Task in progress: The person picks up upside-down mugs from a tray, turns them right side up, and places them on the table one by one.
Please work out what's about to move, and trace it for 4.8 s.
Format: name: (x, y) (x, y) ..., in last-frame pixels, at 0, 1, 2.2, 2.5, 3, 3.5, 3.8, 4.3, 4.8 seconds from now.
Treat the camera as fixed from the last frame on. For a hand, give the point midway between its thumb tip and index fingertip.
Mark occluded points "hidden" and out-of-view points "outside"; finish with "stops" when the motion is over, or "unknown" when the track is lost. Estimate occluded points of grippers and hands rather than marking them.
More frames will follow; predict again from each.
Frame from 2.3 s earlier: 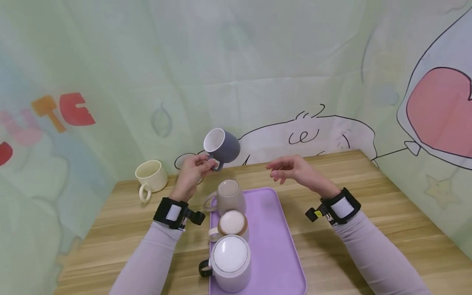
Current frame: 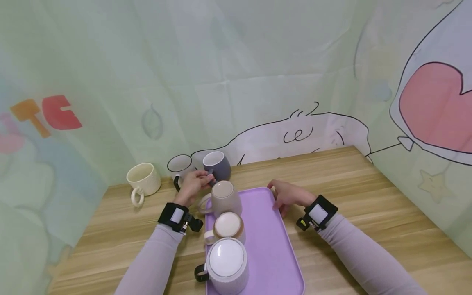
tall taupe mug: (225, 197) (225, 197) (225, 197) (225, 197) (225, 197) (225, 197) (225, 197) (225, 194) (225, 186)
left hand: (204, 175) (200, 174) (203, 194) (204, 195) (202, 197) (203, 198) (203, 198) (202, 193) (200, 186)

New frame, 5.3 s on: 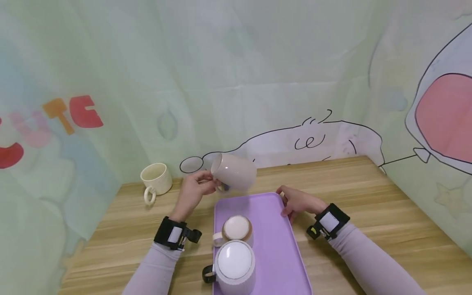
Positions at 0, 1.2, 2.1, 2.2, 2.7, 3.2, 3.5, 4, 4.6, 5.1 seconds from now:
tall taupe mug: (234, 172) (221, 156) (218, 154) (220, 155) (225, 158) (223, 162) (227, 159) (234, 152) (247, 146) (257, 144)
left hand: (211, 179) (206, 172) (207, 170) (208, 170) (215, 173) (215, 178) (216, 186) (209, 198) (210, 207) (210, 207)
right hand: (269, 203) (269, 204) (241, 176) (232, 178) (231, 179) unknown

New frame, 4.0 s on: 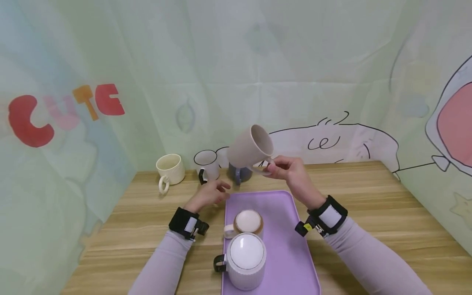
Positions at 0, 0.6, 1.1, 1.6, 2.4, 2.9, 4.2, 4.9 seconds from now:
tall taupe mug: (250, 147) (262, 143) (272, 142) (277, 146) (276, 160) stops
left hand: (221, 191) (221, 200) (221, 200) (222, 201) (222, 200) (221, 200) (222, 199) (225, 213)
right hand: (256, 167) (267, 162) (275, 159) (278, 160) (276, 168) (271, 171) stops

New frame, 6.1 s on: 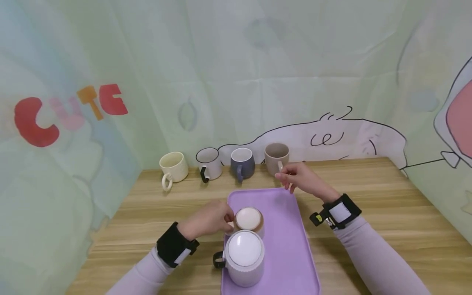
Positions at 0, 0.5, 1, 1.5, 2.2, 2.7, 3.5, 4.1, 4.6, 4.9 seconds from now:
white ribbed mug with brown base: (249, 221) (251, 220) (255, 208) (255, 180) (255, 162) (257, 156) (263, 156) (253, 157) (252, 159) (254, 161)
left hand: (224, 226) (228, 224) (232, 209) (234, 187) (238, 174) (241, 170) (247, 171) (247, 176) (249, 179) (246, 182)
right hand: (269, 179) (271, 177) (272, 174) (272, 169) (269, 169) (260, 177) (255, 174) (257, 175) (259, 171) (262, 170)

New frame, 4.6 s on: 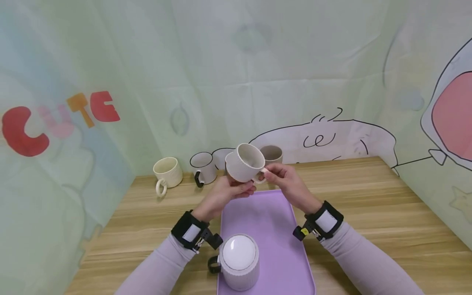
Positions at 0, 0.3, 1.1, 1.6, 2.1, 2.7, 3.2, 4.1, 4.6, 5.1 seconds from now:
white ribbed mug with brown base: (246, 162) (248, 164) (262, 154) (279, 141) (293, 140) (305, 143) (308, 153) (303, 161) stops
left hand: (242, 182) (240, 185) (216, 199) (216, 205) (216, 205) (216, 205) (217, 205) (216, 205) (217, 204) (220, 200)
right hand: (253, 174) (256, 173) (269, 162) (285, 151) (297, 147) (304, 149) (307, 158) (300, 166) (299, 168) (305, 157)

